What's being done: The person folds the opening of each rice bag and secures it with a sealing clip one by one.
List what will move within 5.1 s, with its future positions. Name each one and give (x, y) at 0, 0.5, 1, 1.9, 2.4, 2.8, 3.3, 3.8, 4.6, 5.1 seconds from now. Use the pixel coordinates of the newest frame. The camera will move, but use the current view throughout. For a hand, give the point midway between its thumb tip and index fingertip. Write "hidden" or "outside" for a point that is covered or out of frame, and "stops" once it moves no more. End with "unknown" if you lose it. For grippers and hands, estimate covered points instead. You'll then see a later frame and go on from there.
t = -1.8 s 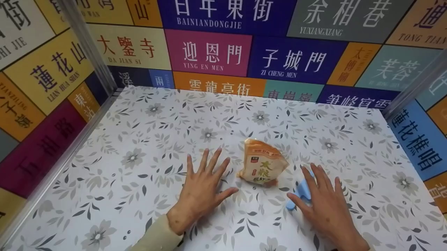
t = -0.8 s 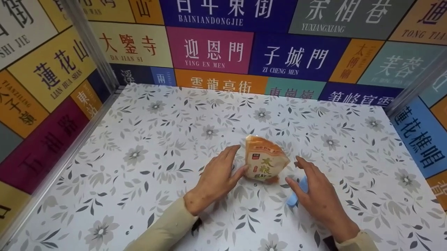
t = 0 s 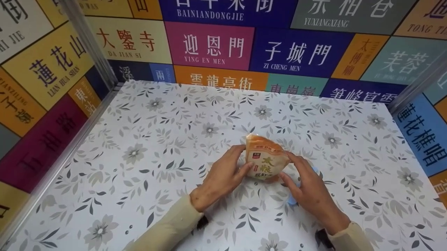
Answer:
left hand: (256, 151) (260, 153) (261, 153) (271, 144) (272, 143) (271, 144) (273, 144) (276, 144) (275, 143) (274, 140)

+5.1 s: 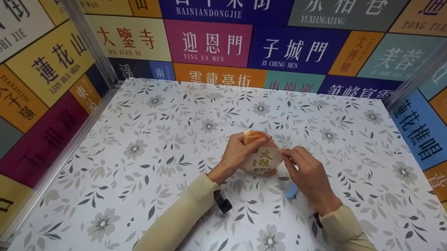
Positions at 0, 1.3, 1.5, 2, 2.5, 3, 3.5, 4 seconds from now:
right hand: (286, 152) (277, 145) (277, 145) stops

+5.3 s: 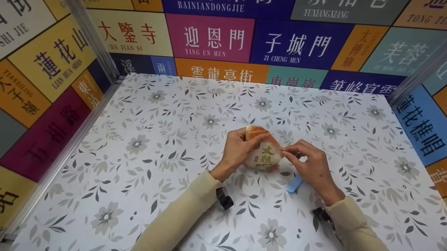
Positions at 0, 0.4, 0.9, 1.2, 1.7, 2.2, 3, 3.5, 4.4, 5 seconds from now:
blue sealing clip: (295, 183) (295, 183) (295, 183) (295, 183) (295, 183) (295, 183) (303, 178) (304, 172) (302, 164) (299, 160)
right hand: (286, 149) (287, 151) (289, 152) (301, 155) (323, 161) (321, 166) (313, 170) (314, 160) (310, 154) (307, 149)

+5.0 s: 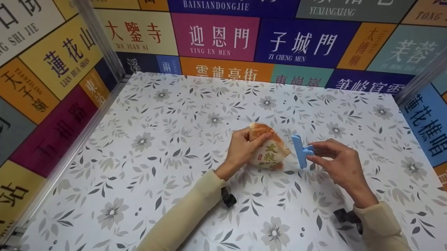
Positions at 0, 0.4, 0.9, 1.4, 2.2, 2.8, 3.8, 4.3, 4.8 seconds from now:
blue sealing clip: (301, 151) (297, 152) (295, 155) (292, 155) (291, 152) (290, 151) (288, 149) (287, 147) (285, 146)
right hand: (312, 148) (310, 150) (307, 153) (304, 151) (299, 145) (300, 145) (299, 144) (298, 143) (297, 141)

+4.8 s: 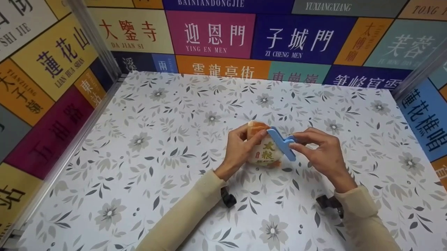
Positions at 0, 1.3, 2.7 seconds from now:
right hand: (294, 138) (291, 134) (288, 131)

